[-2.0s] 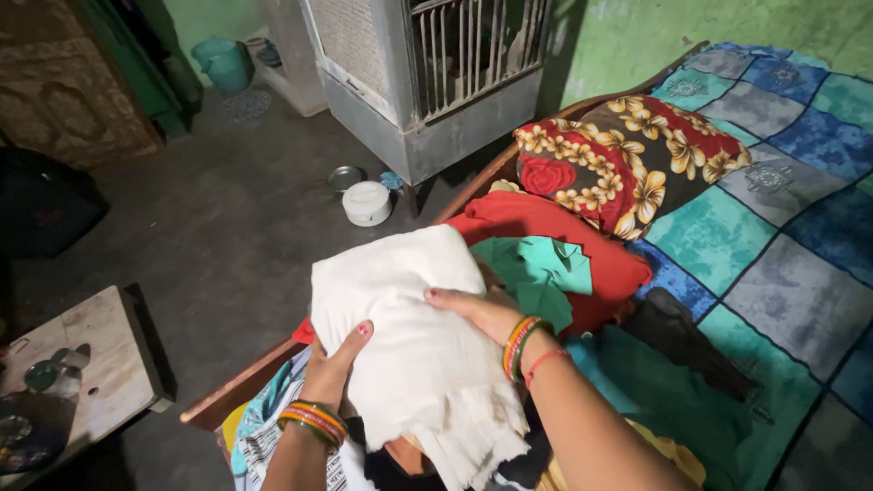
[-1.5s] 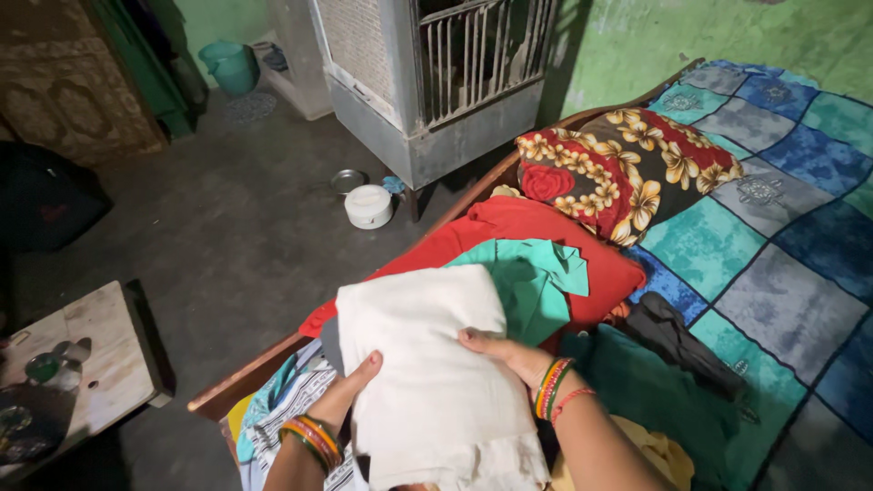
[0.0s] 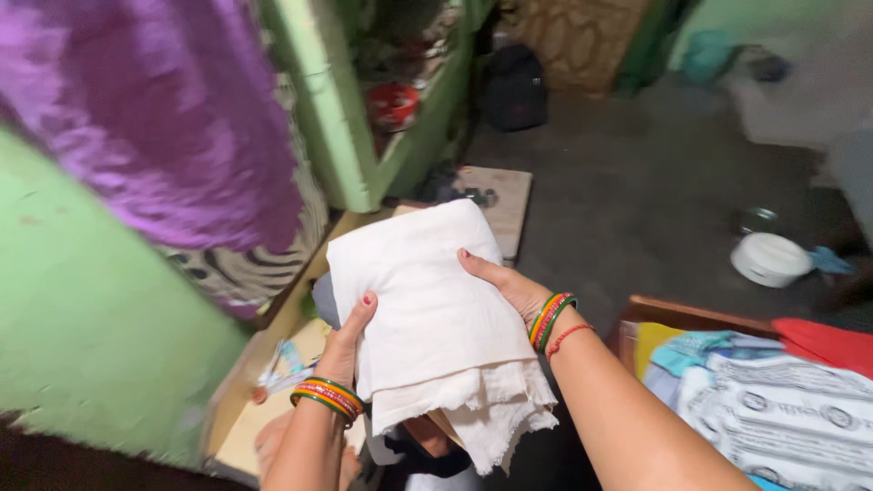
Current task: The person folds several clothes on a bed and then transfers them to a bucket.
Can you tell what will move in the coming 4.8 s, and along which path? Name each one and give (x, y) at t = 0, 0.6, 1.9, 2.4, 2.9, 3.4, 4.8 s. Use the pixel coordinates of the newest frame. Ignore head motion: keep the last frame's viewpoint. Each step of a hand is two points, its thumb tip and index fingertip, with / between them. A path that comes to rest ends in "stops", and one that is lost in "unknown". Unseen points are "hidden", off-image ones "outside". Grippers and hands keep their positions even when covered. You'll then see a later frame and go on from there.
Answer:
stack of folded clothes with white cloth on top: (431, 327) (242, 402) (252, 409) (267, 404) (267, 404) (267, 404) hidden
left hand: (369, 295)/(384, 297) (214, 403)/(242, 391) (271, 406)/(262, 379) (281, 411)/(270, 383) (287, 393)/(270, 362) (463, 370)/(453, 327) outside
right hand: (462, 254)/(445, 274) (272, 339)/(286, 344) (276, 398)/(276, 371) (282, 400)/(278, 370) (305, 387)/(310, 351) (479, 363)/(499, 320) outside

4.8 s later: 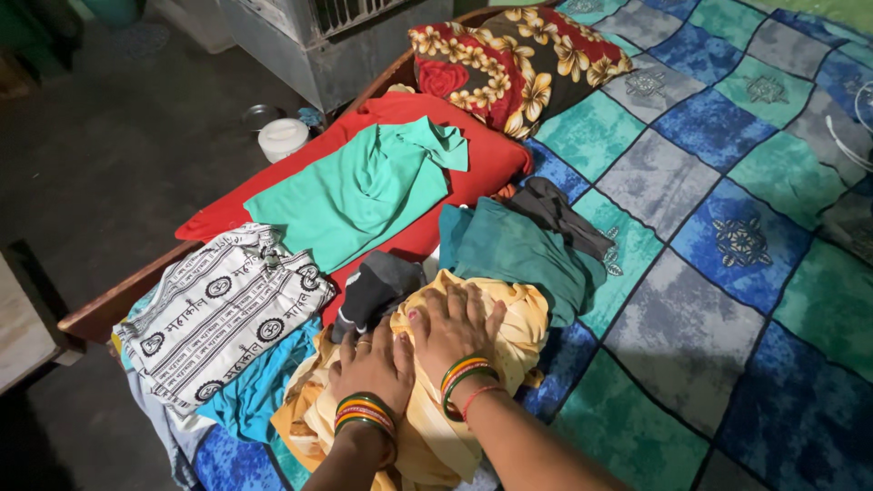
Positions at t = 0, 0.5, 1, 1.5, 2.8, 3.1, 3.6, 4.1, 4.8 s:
black-and-white printed cloth bundled with blue garment: (225, 316) (225, 316) (225, 316) (225, 316) (215, 311) (210, 319) (205, 334) (176, 366) (179, 408)
yellow striped cloth: (430, 379) (433, 377) (428, 375) (407, 365) (422, 315) stops
left hand: (404, 335)/(384, 314) (447, 321)/(380, 292) (420, 330)/(372, 324) (348, 331)/(336, 332) (196, 312)/(164, 350) (199, 322)/(143, 354) (177, 328)/(175, 332) (138, 375)/(124, 406) (144, 421)/(166, 406)
right hand: (417, 312)/(432, 290) (496, 311)/(513, 335) (470, 329)/(460, 327) (424, 321)/(505, 301) (213, 310)/(238, 256) (210, 318)/(228, 263) (206, 327)/(222, 266) (169, 330)/(216, 270) (152, 376)/(189, 373)

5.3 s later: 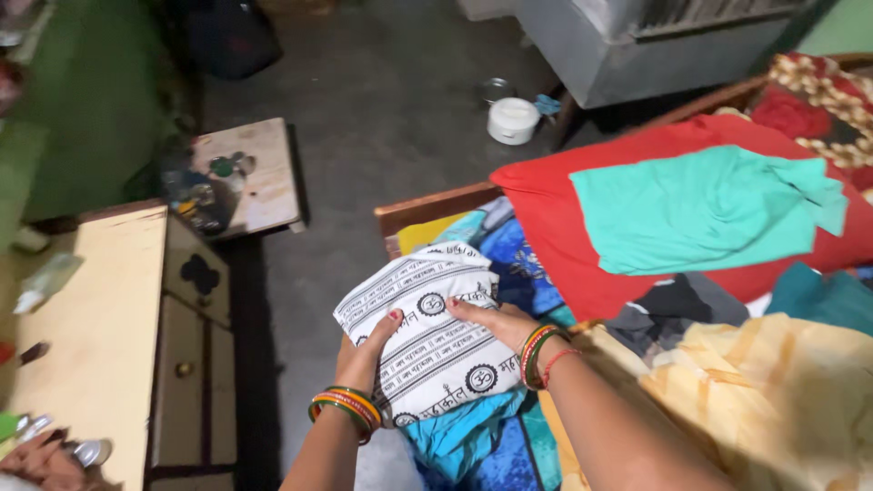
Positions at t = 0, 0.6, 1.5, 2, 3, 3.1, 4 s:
black-and-white printed cloth bundled with blue garment: (430, 334) (262, 320) outside outside (20, 392) (22, 389) (45, 369)
left hand: (398, 311)/(389, 299) (200, 312)/(212, 299) outside outside (5, 425)/outside (9, 424)/outside outside
right hand: (449, 305)/(443, 310) (255, 281)/(271, 290) outside outside outside outside outside

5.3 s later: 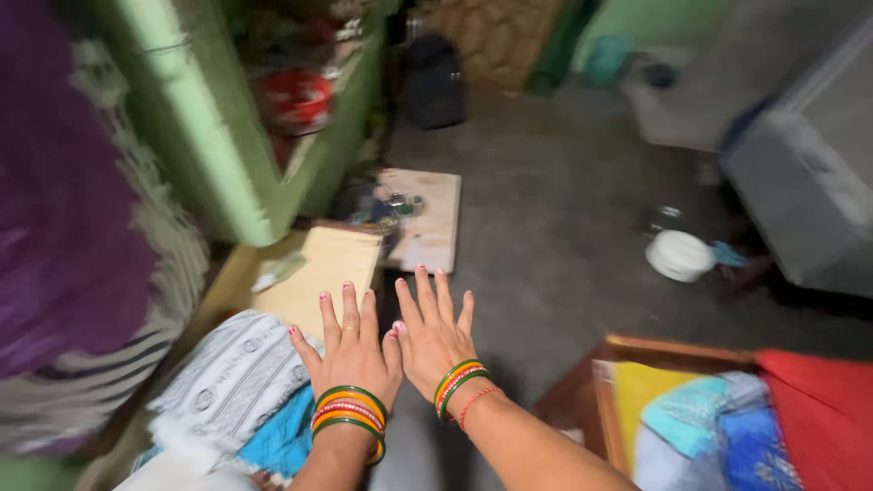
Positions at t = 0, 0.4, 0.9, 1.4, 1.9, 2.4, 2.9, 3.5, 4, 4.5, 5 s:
mint green shirt: hidden outside outside outside outside outside outside outside (766, 363) (547, 324) (360, 345)
left hand: (390, 334)/(363, 290) (598, 329)/(581, 277) (858, 409)/(853, 342) outside outside outside outside/(835, 450) outside/(865, 426) (701, 348)/(666, 333) (477, 322)/(424, 321) (287, 369)/(243, 378)
right hand: (400, 328)/(403, 283) (614, 332)/(630, 286) (856, 403)/outside outside outside outside outside outside (817, 355)/(860, 339) (579, 290)/(610, 249) (393, 295)/(412, 240)

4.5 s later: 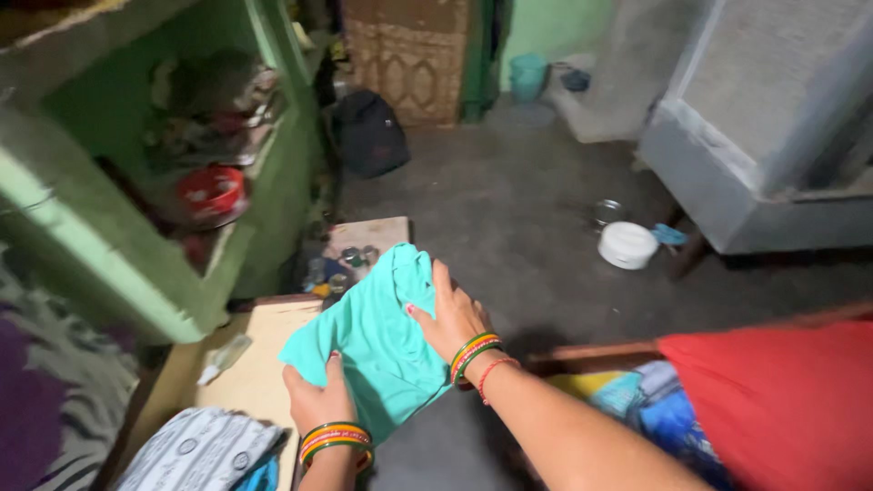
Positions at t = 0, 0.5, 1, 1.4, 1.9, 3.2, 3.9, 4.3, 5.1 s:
mint green shirt: (375, 344) (197, 400) outside outside outside outside outside hidden hidden
left hand: (335, 353)/(291, 363) (161, 436)/(124, 454) outside outside outside outside (116, 473)/(47, 438) (212, 418)/(162, 377) (451, 375)/(419, 313)
right hand: (412, 306)/(437, 262) (245, 345)/(260, 291) outside/(83, 428) outside outside outside/(56, 478) (149, 428)/(136, 356) (237, 374)/(240, 300) (519, 342)/(544, 268)

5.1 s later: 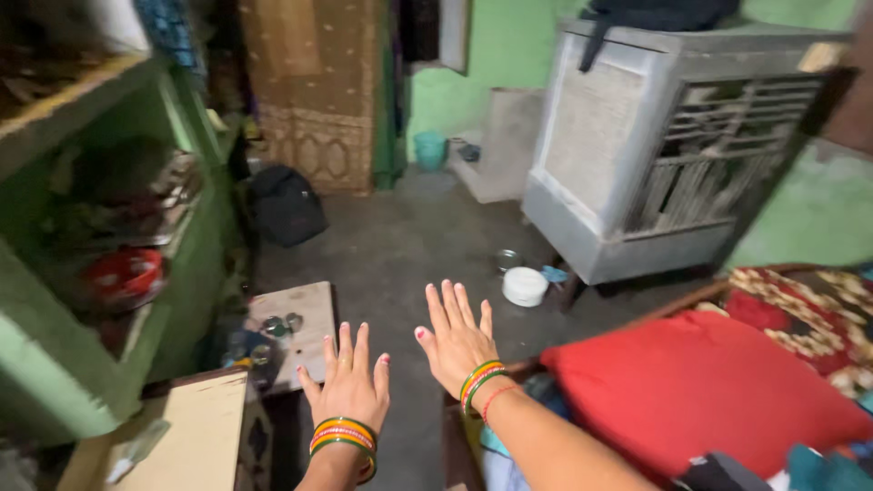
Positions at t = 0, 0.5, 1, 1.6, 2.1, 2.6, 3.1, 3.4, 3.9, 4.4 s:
left hand: (383, 360)/(360, 325) (533, 375)/(509, 333) (671, 465)/(640, 412) outside/(684, 488) outside outside outside outside outside outside
right hand: (422, 331)/(433, 287) (569, 360)/(588, 312) (704, 447)/(724, 397) outside/(751, 469) outside outside outside outside outside outside/(716, 473)

